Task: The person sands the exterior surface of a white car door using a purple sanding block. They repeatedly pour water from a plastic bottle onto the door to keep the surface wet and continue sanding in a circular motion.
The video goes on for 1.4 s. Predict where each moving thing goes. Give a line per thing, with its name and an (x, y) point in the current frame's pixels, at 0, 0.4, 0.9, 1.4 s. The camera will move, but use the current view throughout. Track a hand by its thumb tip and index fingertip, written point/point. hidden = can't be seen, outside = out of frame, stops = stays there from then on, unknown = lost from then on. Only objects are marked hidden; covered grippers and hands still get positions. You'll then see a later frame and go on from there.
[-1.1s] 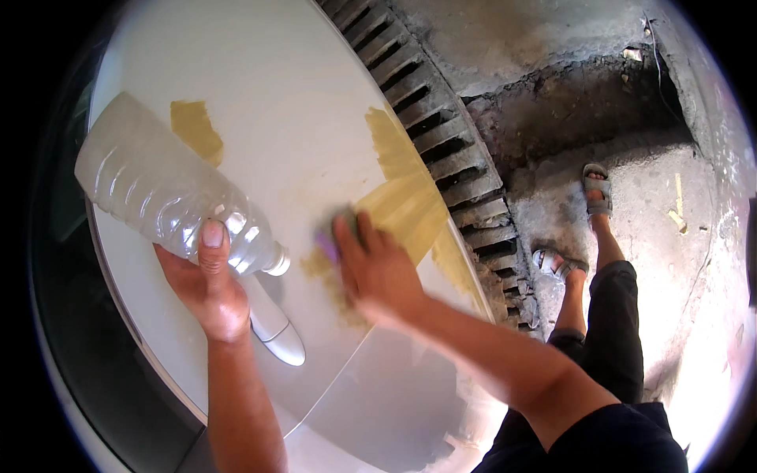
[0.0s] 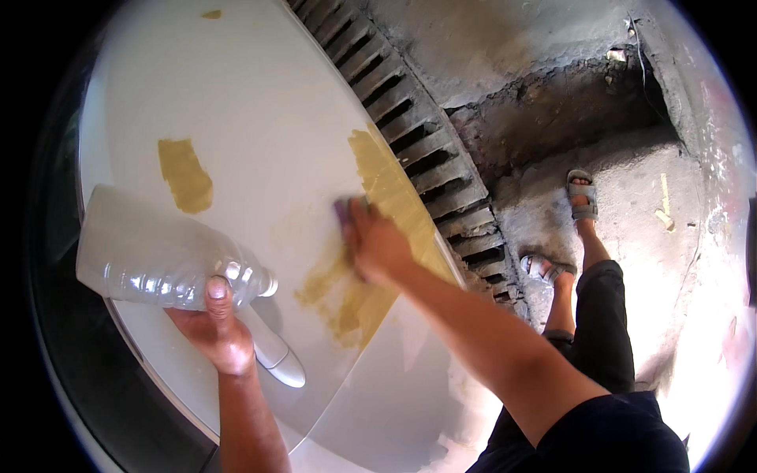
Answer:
clear plastic water bottle: (169, 258) (176, 258) (188, 270) (208, 258)
purple sanding block: (351, 221) (371, 201) (374, 199) (371, 207)
left hand: (211, 286)/(168, 250) (211, 286)/(171, 251) (221, 294)/(183, 251) (247, 305)/(210, 255)
right hand: (350, 232)/(353, 202) (369, 203)/(376, 180) (375, 205)/(380, 182) (372, 223)/(377, 198)

